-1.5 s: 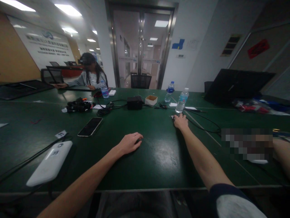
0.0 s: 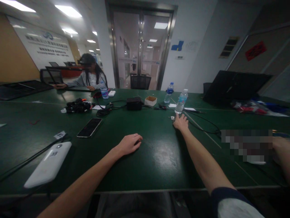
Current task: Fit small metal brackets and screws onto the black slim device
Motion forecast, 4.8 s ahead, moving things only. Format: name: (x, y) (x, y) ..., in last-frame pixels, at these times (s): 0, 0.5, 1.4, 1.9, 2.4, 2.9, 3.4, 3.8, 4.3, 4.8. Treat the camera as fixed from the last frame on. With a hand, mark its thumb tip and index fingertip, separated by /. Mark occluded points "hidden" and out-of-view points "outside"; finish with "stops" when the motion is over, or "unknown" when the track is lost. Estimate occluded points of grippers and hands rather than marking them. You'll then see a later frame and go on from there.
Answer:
right hand: (176, 120)/(178, 113) (177, 121)/(180, 116) (177, 120)/(181, 117) (177, 120)/(181, 117) (176, 120)/(180, 118) (177, 119)/(181, 118) (178, 123)/(184, 122) (177, 123)/(180, 123) (177, 122)/(180, 122) (177, 121)/(179, 120)

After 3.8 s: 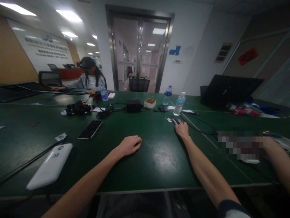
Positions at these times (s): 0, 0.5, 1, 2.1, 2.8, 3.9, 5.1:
slim black and silver device: (176, 123) (176, 123) (175, 123) (177, 121) (177, 121) (140, 152) (142, 152)
pile of small metal brackets, washers and screws: (169, 120) (169, 120) (169, 120) (169, 120) (169, 120) (171, 120) (162, 128)
left hand: (140, 145)/(141, 144) (140, 145)/(141, 144) (139, 145)/(141, 144) (139, 145)/(141, 144) (139, 145)/(141, 144) (137, 141)/(143, 140) (140, 140)/(147, 140)
right hand: (176, 124)/(179, 125) (176, 124)/(178, 124) (175, 123)/(177, 122) (180, 121)/(178, 123) (178, 123)/(178, 118) (164, 125)/(166, 123) (159, 128)/(158, 124)

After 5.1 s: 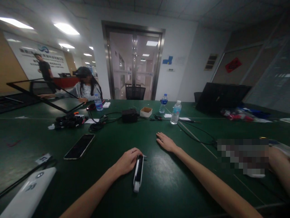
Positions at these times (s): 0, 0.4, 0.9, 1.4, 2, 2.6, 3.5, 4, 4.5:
slim black and silver device: (139, 172) (139, 172) (139, 171) (140, 168) (142, 166) (141, 166) (141, 166) stops
pile of small metal brackets, washers and screws: (160, 140) (162, 149) (162, 149) (162, 152) (165, 171) stops
right hand: (157, 140)/(156, 135) (171, 133)/(173, 129) (167, 137)/(167, 133) (166, 142)/(160, 139) (166, 142)/(162, 140) (164, 145)/(161, 145) (164, 142)/(163, 144) (149, 153)/(147, 154) (150, 155)/(148, 156)

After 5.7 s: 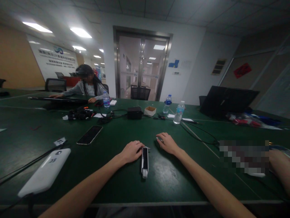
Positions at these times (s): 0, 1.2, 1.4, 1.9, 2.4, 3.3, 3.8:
left hand: (143, 150)/(145, 148) (89, 131)/(84, 130) (86, 134)/(83, 134) (135, 143)/(137, 138) (140, 150)/(143, 148) stops
right hand: (158, 140)/(155, 137) (164, 138)/(164, 136) (169, 139)/(167, 138) (171, 140)/(168, 139) (169, 141)/(168, 142) (166, 140)/(165, 139) (152, 149)/(149, 149)

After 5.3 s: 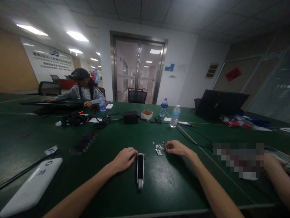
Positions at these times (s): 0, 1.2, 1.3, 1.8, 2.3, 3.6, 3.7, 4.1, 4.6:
right hand: (168, 151)/(166, 150) (166, 151)/(165, 151) (166, 150)/(166, 151) (147, 156)/(147, 157) (147, 158)/(148, 157) (155, 146)/(154, 146) (159, 144)/(157, 144) (160, 150)/(159, 149) (157, 146)/(156, 147)

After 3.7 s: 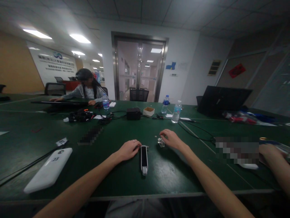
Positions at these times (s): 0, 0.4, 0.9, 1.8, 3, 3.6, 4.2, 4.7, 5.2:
pile of small metal brackets, washers and screws: (161, 142) (161, 142) (156, 140) (166, 139) stops
right hand: (161, 137)/(159, 136) (162, 142)/(161, 142) (159, 138)/(158, 139) (162, 145)/(161, 146) (150, 146)/(148, 146) (151, 148)/(149, 146) (149, 148)/(148, 146) stops

